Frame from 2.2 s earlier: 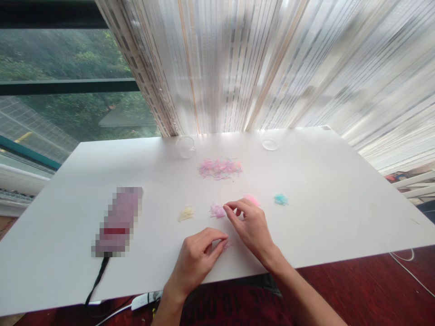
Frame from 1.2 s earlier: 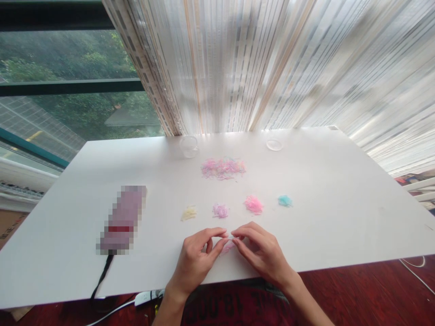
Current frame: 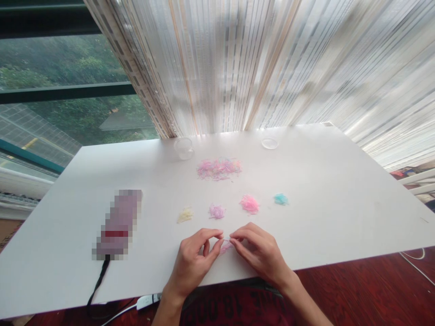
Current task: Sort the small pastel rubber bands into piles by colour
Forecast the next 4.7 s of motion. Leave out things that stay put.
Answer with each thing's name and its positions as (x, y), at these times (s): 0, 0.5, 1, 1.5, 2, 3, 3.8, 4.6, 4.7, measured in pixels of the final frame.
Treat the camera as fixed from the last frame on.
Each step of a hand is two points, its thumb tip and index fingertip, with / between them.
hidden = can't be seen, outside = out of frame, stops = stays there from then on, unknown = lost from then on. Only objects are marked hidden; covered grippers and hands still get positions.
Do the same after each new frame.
teal rubber band: (227, 238) (233, 240) (231, 237) (286, 203) (290, 198) hidden hidden hidden hidden
left hand: (219, 241)/(222, 235) (221, 242)/(224, 241) (221, 243)/(225, 241) (222, 243)/(224, 240) (221, 241)/(224, 240) (224, 247)/(228, 249) (229, 245)/(227, 249) (226, 243)/(230, 240) (226, 243)/(230, 241)
right hand: (235, 238)/(231, 241) (240, 239)/(236, 244) (239, 240)/(231, 238) (289, 206)/(287, 206) (293, 199)/(289, 199) (233, 249)/(228, 247) (233, 249)/(228, 241) (238, 239)/(232, 239) (238, 239)/(233, 239)

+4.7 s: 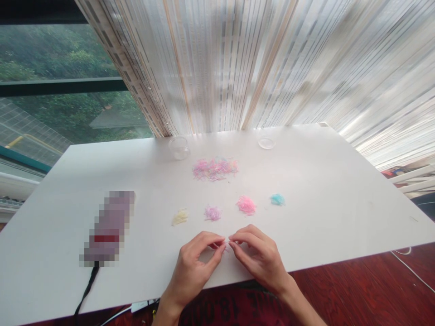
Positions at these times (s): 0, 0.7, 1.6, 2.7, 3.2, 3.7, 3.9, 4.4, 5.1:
pink rubber band: hidden (229, 241) (248, 203) hidden hidden hidden hidden hidden hidden
right hand: (234, 241)/(228, 242) (233, 243)/(230, 244) (250, 205)/(249, 208) (226, 246)/(223, 244) (228, 246)/(223, 244) (232, 243)/(230, 248) (232, 241)/(232, 246) (233, 243)/(229, 243) (234, 242)/(229, 243)

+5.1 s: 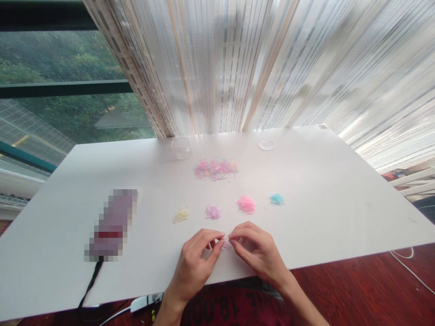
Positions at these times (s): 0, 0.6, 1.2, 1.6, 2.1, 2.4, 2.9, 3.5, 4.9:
pink rubber band: (228, 237) (229, 235) (254, 205) (253, 199) hidden hidden hidden hidden hidden
pink rubber band: hidden hidden hidden hidden hidden hidden (226, 243) (241, 227) hidden
left hand: (221, 243)/(226, 238) (220, 241)/(224, 236) (218, 240)/(222, 231) (219, 240)/(224, 236) (215, 245)/(222, 236) (216, 245)/(220, 242) (216, 243)/(219, 246) (219, 241)/(220, 241) (217, 243)/(218, 246)
right hand: (234, 239)/(229, 241) (235, 238)/(230, 238) (259, 208)/(256, 207) (256, 202)/(254, 200) (260, 216)/(254, 213) (230, 246)/(226, 240) (230, 243)/(229, 246) (245, 228)/(242, 230) (225, 248)/(222, 243)

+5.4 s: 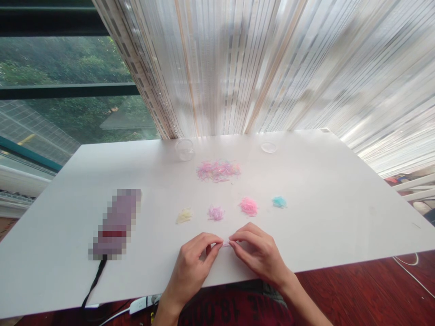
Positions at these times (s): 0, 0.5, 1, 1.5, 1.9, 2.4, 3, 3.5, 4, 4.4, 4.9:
pink rubber band: hidden (229, 240) (252, 201) hidden hidden hidden hidden hidden hidden hidden hidden
pink rubber band: hidden hidden hidden hidden hidden (230, 239) (242, 226) (251, 198) hidden hidden hidden
right hand: (233, 241)/(229, 244) (233, 241)/(229, 243) (255, 200)/(252, 202) (261, 208)/(257, 206) (245, 236)/(238, 235) (236, 244)/(229, 240) (248, 227)/(243, 228) (255, 200)/(250, 201) (261, 214)/(255, 212) (238, 242)/(232, 240) (232, 247)/(227, 244)

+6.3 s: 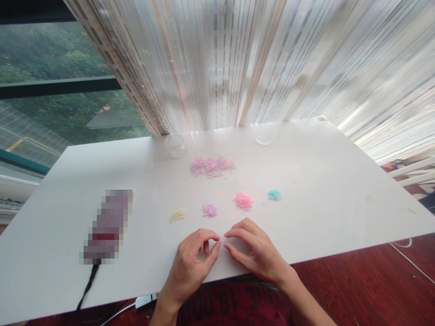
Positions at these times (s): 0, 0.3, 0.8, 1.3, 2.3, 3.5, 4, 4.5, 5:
left hand: (216, 243)/(219, 243) (216, 243)/(219, 242) (218, 244)/(221, 243) (220, 244)/(227, 242) (220, 244)/(224, 247) (219, 243)/(222, 246) (200, 210)/(202, 210) (202, 208)/(204, 209) (208, 210)/(211, 208)
right hand: (228, 244)/(224, 239) (229, 242)/(226, 242) (228, 245)/(225, 244) (228, 245)/(225, 244) (229, 244)/(227, 246) (231, 241)/(229, 245) (235, 237)/(232, 242) (235, 238)/(232, 243) (241, 239)/(232, 239)

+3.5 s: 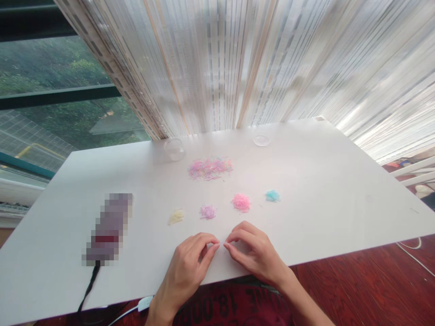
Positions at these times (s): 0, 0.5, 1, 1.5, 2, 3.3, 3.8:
yellow rubber band: hidden hidden hidden hidden hidden (211, 238) (171, 210)
left hand: (216, 245)/(219, 248) (197, 213)/(199, 212) (199, 210)/(201, 211) (205, 212)/(209, 210) (209, 232)/(214, 230) (207, 241)/(212, 245) (167, 212)/(172, 212)
right hand: (227, 243)/(226, 246) (232, 238)/(229, 243) (232, 240)/(229, 244) (238, 241)/(229, 241) (232, 239)/(228, 245) (221, 238)/(216, 241) (222, 234)/(217, 236)

